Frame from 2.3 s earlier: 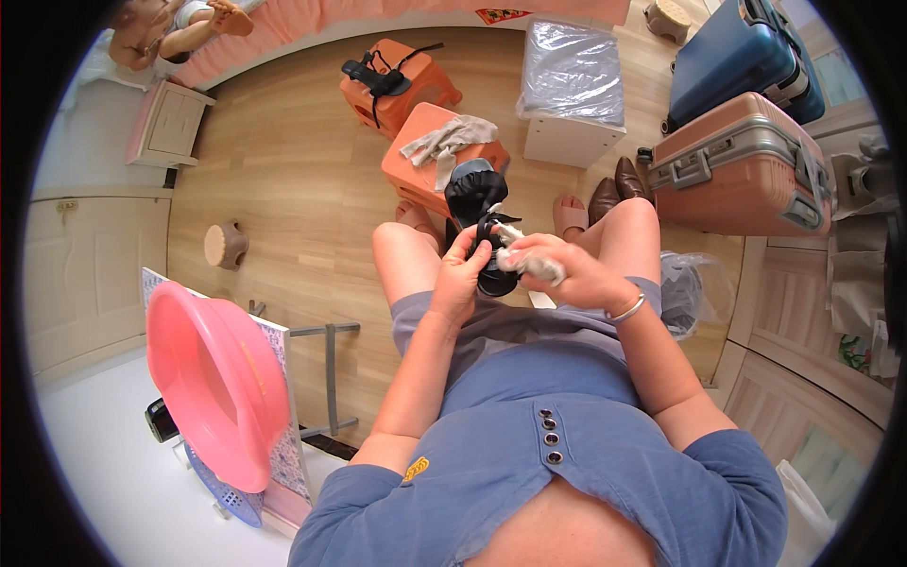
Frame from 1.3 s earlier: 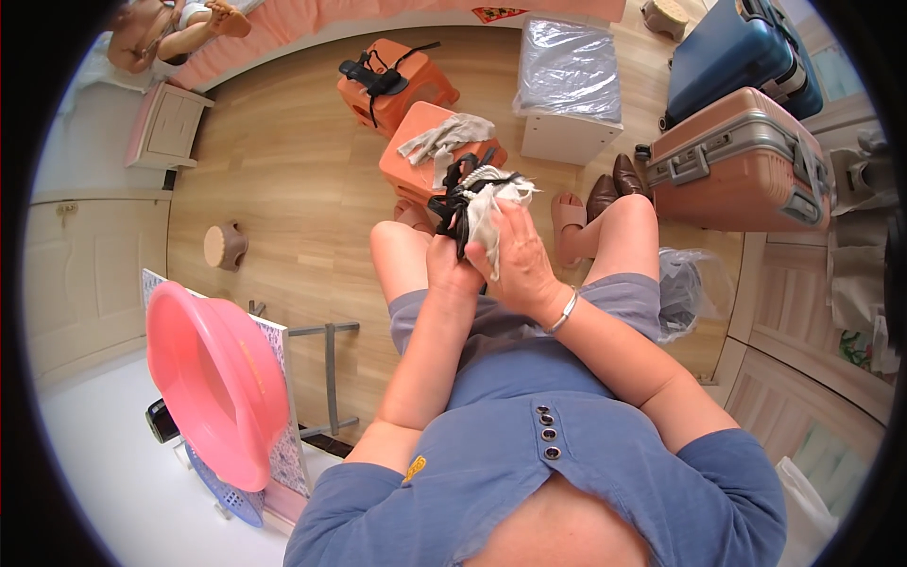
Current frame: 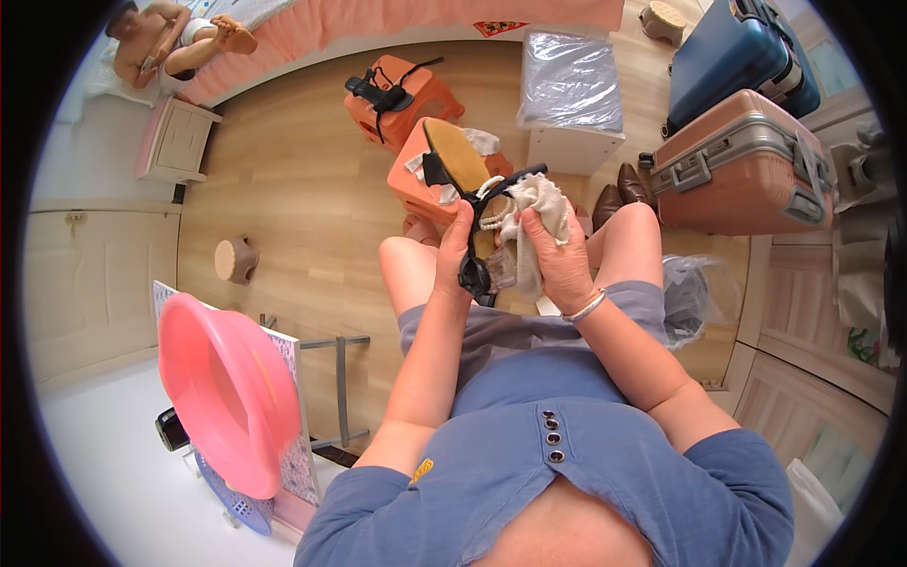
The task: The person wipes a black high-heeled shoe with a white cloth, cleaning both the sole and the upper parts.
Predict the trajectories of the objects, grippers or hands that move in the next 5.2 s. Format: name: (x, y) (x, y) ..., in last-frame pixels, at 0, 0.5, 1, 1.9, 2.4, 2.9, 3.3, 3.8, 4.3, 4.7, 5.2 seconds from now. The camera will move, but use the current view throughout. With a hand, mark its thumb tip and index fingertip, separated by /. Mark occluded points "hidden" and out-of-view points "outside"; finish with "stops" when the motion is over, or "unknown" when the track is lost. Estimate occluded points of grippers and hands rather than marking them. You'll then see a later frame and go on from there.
black strappy sandal: (473, 198) (527, 230) (485, 175) (405, 64) (391, 74) stops
white cloth: (540, 215) (553, 182) (536, 240) (457, 106) (449, 111) (450, 113) (445, 108) (519, 81) (564, 97) stops
white cloth: (479, 142) (479, 142) (479, 142) (479, 142) (479, 142) (479, 142) (479, 142) (479, 142) (419, 118) (423, 81) (393, 108)
black pointed high-heeled shoe: hidden hidden hidden (476, 271) (476, 271) (476, 271) (476, 271) (480, 264) (489, 210) (463, 176) (467, 218)
left hand: (463, 200)/(496, 197) (520, 233)/(544, 265) (498, 207)/(471, 187) (405, 66)/(412, 55) (373, 176)/(378, 177) (460, 271)/(456, 275) (481, 273)/(477, 284) (486, 269)/(472, 281) (507, 224)/(501, 228) (475, 191)/(473, 194) (456, 170)/(467, 160)
right hand: (526, 212)/(527, 199) (543, 191)/(541, 183) (521, 244)/(519, 244) (443, 84)/(446, 95) (430, 93)/(439, 103) (432, 92)/(439, 100) (433, 91)/(440, 98) (546, 47)/(530, 53) (477, 144)/(486, 135) (484, 121)/(486, 127) (442, 161)/(441, 150)

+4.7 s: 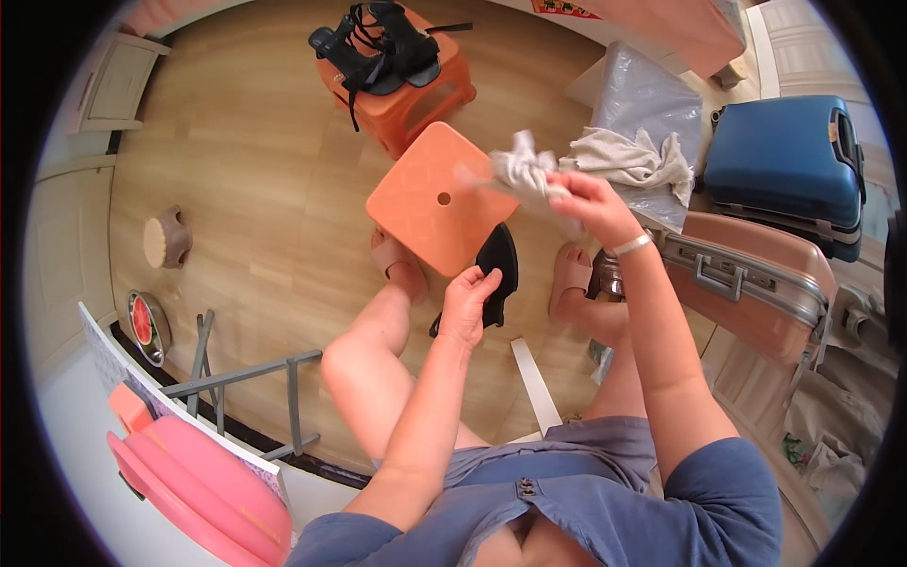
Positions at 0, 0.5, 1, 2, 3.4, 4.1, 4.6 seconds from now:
white cloth: (524, 173) (500, 322) (652, 468) (599, 541) (621, 549) (621, 529) (618, 513)
black pointed high-heeled shoe: (496, 269) (529, 421) (532, 461) (574, 510) (568, 489) (566, 467) (566, 466)
left hand: (498, 272)/(493, 275) (510, 308)/(525, 286) (437, 358)/(522, 339) (536, 441)/(578, 382) (518, 418)/(570, 384) (525, 390)/(571, 365) (524, 386)/(572, 366)
right hand: (551, 199)/(547, 201) (498, 306)/(500, 285) (682, 365)/(658, 331) (567, 499)/(580, 485) (589, 489)/(603, 488) (587, 485)/(600, 469) (583, 475)/(594, 456)

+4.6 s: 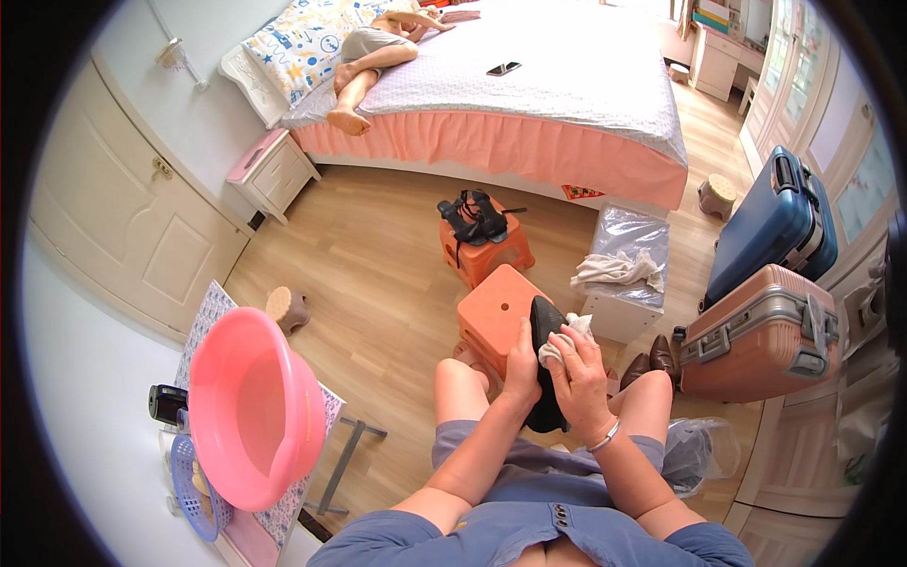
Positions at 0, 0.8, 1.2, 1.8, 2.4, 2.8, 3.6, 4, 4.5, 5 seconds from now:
white cloth: (563, 339) (595, 316) (589, 324) (587, 322) (561, 363) (557, 379) (581, 363) (576, 363) (566, 332) (613, 301)
black pointed high-heeled shoe: (546, 364) (572, 369) (570, 382) (565, 366) (529, 334) (518, 333) (555, 323) (543, 333) (544, 341) (534, 344)
left hand: (522, 320)/(549, 320) (556, 332)/(573, 348) (559, 338)/(572, 363) (538, 333)/(561, 344) (485, 314)/(513, 303) (467, 306)/(496, 293) (560, 329)/(561, 330) (538, 320)/(549, 337) (539, 316)/(552, 343) (527, 315)/(542, 335)
right hand: (553, 359)/(555, 338) (602, 294)/(586, 298) (587, 307)/(579, 308) (591, 306)/(576, 304) (559, 360)/(571, 334) (539, 392)/(562, 346) (564, 368)/(577, 348) (564, 361)/(581, 337) (556, 357)/(549, 346) (613, 289)/(613, 281)

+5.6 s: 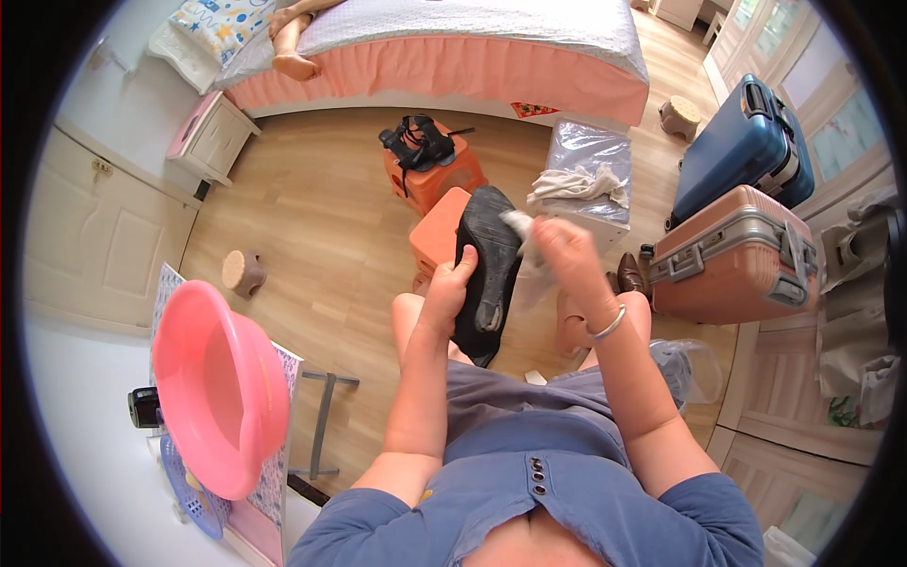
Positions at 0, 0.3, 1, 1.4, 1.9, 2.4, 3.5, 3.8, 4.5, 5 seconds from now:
white cloth: (530, 252) (548, 240) (560, 231) (574, 220) (589, 236) (593, 243) (613, 242) (600, 249) (593, 239) (633, 235)
black pointed high-heeled shoe: (486, 272) (488, 282) (516, 302) (544, 309) (552, 306) (553, 310) (558, 303) (551, 317) (544, 289) (554, 282)
left hand: (470, 244)/(492, 263) (477, 245)/(500, 263) (519, 275)/(527, 286) (550, 312)/(543, 312) (557, 318)/(536, 317) (561, 331)/(539, 322) (557, 307)/(554, 277) (559, 309)/(553, 293) (537, 269)/(536, 276) (529, 260)/(540, 261)
right hand: (537, 225)/(528, 246) (502, 267)/(506, 252) (507, 241)/(519, 203) (578, 209)/(562, 217) (571, 237)/(571, 217) (575, 247)/(573, 222) (594, 251)/(597, 226) (574, 261)/(579, 238) (568, 250)/(568, 219) (596, 228)/(603, 208)

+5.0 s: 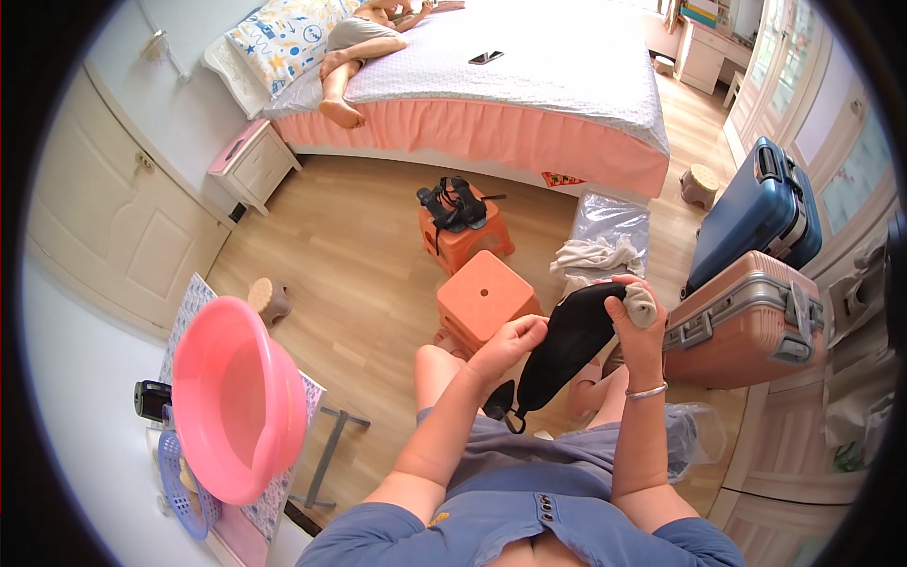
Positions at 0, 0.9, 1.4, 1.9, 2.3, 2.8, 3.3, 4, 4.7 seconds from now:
white cloth: (638, 303) (634, 277) (608, 314) (619, 324) (610, 284) (614, 286) (590, 297) (575, 326) (528, 340)
black pointed high-heeled shoe: (567, 343) (564, 332) (538, 377) (548, 353) (558, 363) (542, 357) (542, 365) (538, 347) (512, 362)
left hand: (546, 323)/(556, 325) (556, 315)/(561, 318) (557, 350)/(545, 339) (550, 343)/(549, 342) (561, 350)/(558, 345) (543, 346)/(547, 351) (542, 350)/(547, 356) (533, 332)/(545, 342) (510, 332)/(535, 321)
right hand: (606, 297)/(614, 279) (620, 266)/(617, 262) (556, 308)/(570, 300) (627, 270)/(632, 276) (601, 271)/(609, 267) (600, 274)/(604, 276) (579, 284)/(582, 284) (561, 327)/(554, 328) (520, 347)/(524, 325)

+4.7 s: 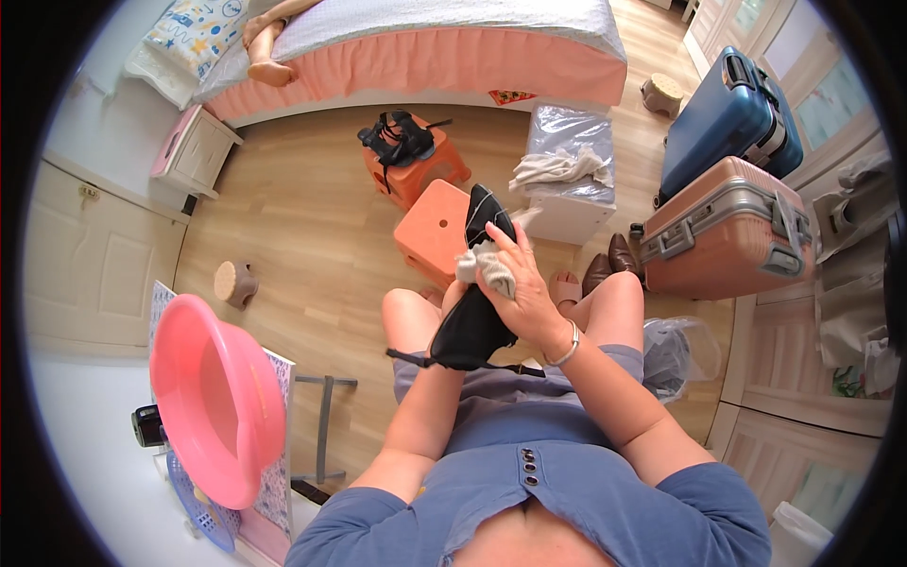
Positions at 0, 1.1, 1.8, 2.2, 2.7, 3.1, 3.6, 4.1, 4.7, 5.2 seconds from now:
white cloth: (489, 269) (513, 291) (477, 293) (521, 279) (538, 276) (556, 253) (540, 250) (515, 216) (530, 254) (470, 277)
black pointed high-heeled shoe: (478, 295) (449, 284) (437, 270) (433, 244) (489, 250) (496, 231) (477, 237) (480, 261) (458, 246) (442, 252)
left hand: (470, 262)/(496, 246) (454, 264)/(472, 271) (427, 248)/(455, 256) (409, 234)/(439, 226) (467, 234)/(486, 234) (484, 236)/(495, 230) (454, 225)/(486, 221) (457, 242)/(486, 230) (436, 230)/(454, 214) (428, 250)/(452, 236)
right hand: (481, 278)/(481, 253) (503, 285)/(498, 269) (488, 310)/(474, 285) (515, 264)/(502, 266) (523, 264)/(510, 268) (538, 247)/(550, 233) (539, 240)/(526, 230) (492, 236)/(502, 212) (524, 240)/(512, 244) (471, 288)/(481, 272)

